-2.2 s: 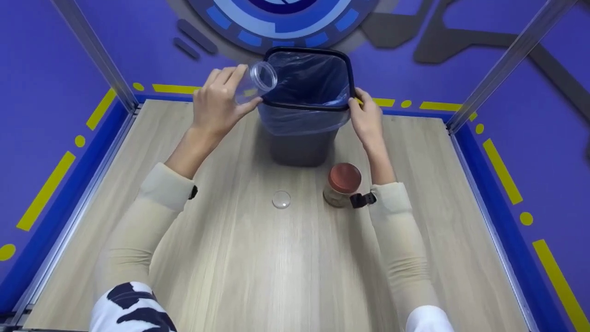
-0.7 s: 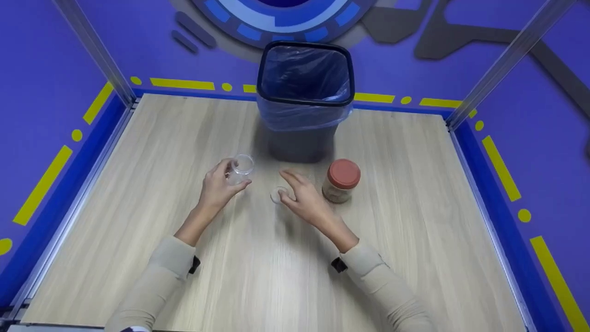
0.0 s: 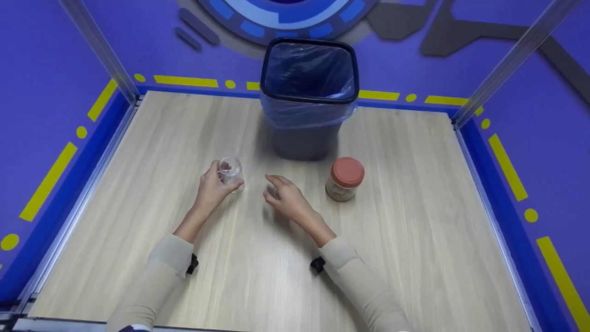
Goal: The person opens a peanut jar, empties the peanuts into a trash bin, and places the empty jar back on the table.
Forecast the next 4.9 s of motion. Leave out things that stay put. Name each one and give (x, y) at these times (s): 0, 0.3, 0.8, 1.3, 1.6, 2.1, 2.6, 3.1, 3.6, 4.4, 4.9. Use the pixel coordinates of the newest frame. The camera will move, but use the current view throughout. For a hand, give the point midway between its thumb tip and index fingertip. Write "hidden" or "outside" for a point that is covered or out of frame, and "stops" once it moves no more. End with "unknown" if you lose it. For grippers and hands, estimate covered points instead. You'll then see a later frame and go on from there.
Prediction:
clear jar of peanuts: (342, 186) (342, 186) (342, 186) (342, 186) (342, 186) (342, 186) (341, 186) (342, 186) (340, 184) (302, 171) (290, 164)
red jar lid: (348, 172) (348, 172) (348, 172) (348, 172) (348, 172) (348, 172) (347, 171) (347, 171) (344, 173) (314, 166) (304, 159)
left hand: (240, 178) (237, 177) (234, 169) (273, 173) (300, 185) (324, 186) (337, 185) (346, 185) (346, 184) (309, 176) (294, 168)
right hand: (269, 187) (269, 187) (286, 180) (326, 169) (348, 167) (367, 167) (366, 169) (361, 167) (360, 165) (339, 162) (324, 158)

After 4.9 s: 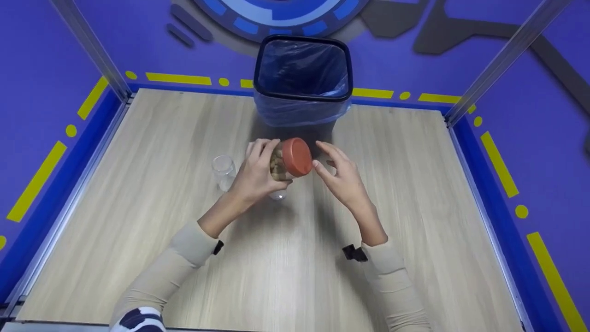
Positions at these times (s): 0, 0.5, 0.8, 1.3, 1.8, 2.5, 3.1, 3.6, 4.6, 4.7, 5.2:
right hand: (318, 156) (307, 150) (294, 146) (291, 144) (289, 153) (293, 152) (291, 169) (293, 158) (295, 154) (300, 149) (299, 155)

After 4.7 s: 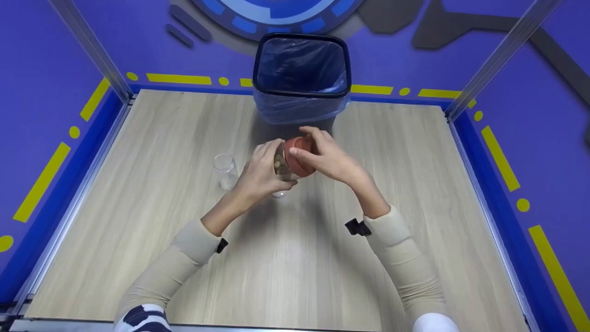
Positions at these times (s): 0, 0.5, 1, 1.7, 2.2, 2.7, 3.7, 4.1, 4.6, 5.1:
red jar lid: (300, 157) (299, 155) (300, 157) (302, 158) (309, 157) (320, 160) (324, 174) (322, 182) stops
right hand: (299, 145) (299, 151) (296, 159) (302, 152) (303, 159) (314, 164) (329, 182) (325, 185) (322, 186) (346, 138)

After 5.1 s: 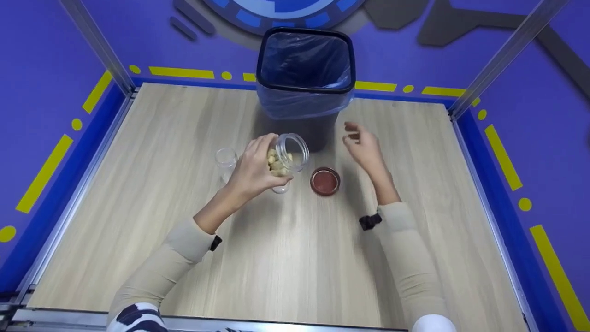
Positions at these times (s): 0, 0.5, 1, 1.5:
right hand: (348, 134) (363, 84) (357, 62) (352, 72)

